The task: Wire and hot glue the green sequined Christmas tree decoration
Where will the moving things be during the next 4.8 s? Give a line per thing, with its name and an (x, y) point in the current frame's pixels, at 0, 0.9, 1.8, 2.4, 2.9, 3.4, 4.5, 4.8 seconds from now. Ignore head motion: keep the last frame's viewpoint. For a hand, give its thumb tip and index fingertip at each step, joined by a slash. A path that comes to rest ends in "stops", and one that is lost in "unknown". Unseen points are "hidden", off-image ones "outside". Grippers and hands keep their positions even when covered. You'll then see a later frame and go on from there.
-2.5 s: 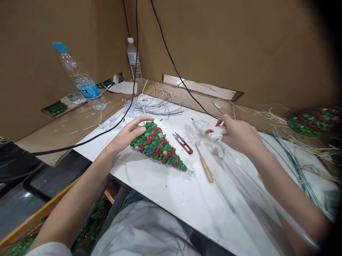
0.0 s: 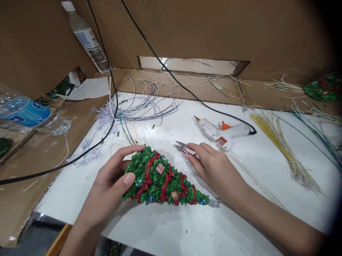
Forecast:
red thread snips: (191, 152) (190, 156) stops
right hand: (188, 154)/(187, 152) (187, 158)/(186, 157) (187, 159)/(186, 156) stops

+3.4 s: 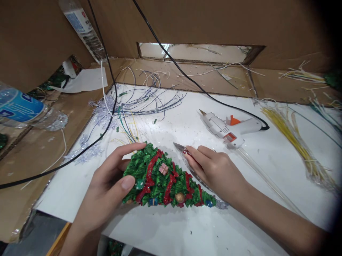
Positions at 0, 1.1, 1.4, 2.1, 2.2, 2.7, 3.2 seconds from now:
red thread snips: (192, 154) (193, 154) (193, 155) (207, 176) (207, 193) (189, 214) (195, 228)
right hand: (187, 157)/(187, 154) (189, 156)/(189, 151) (189, 157)/(188, 152) (203, 180)/(197, 169) (208, 200)/(198, 183) (194, 222)/(188, 198) (204, 235)/(198, 216)

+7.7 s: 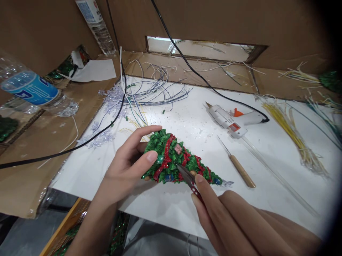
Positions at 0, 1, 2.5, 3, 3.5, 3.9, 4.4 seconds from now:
red thread snips: hidden (196, 190) (208, 195) (204, 192) stops
left hand: (158, 150)/(160, 130) (158, 150)/(160, 130) (154, 145)/(154, 126) unknown

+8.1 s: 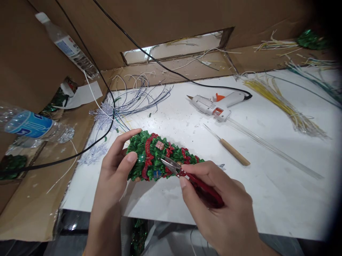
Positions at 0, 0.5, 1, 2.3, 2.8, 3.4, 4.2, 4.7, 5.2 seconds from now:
red thread snips: (191, 179) (194, 179) (190, 177) (215, 147) (200, 143) stops
left hand: (137, 150)/(139, 133) (136, 149)/(139, 132) (134, 149)/(138, 132) (136, 147)/(140, 131) (135, 147)/(140, 133) (136, 151)/(139, 133) (132, 143)/(134, 132) (131, 142)/(134, 132) (135, 145)/(136, 133)
right hand: (185, 181)/(182, 174) (189, 182)/(188, 175) (186, 179)/(183, 172) (225, 157)/(209, 146) (213, 149)/(199, 144) (282, 98)/(270, 94) (314, 127)/(314, 132) (338, 131)/(320, 129) outside/(331, 129)

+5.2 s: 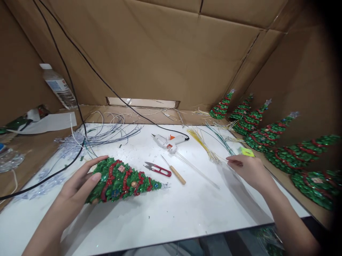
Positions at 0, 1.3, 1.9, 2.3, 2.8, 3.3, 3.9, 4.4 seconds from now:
wooden-handled awl: (175, 171) (175, 171) (175, 171) (190, 173) (196, 189) (185, 197) (190, 197) (190, 196)
thin yellow wire: (214, 155) (166, 212) (136, 208) (137, 208) (138, 211) stops
left hand: (104, 169)/(107, 161) (137, 231)/(138, 207) (161, 204)/(165, 208) (161, 206)/(165, 214) (163, 205)/(162, 215) stops
right hand: (231, 162)/(225, 161) (198, 211)/(198, 203) (180, 179)/(179, 175) (188, 183)/(188, 182) (186, 194)/(185, 198) (182, 204)/(178, 207) stops

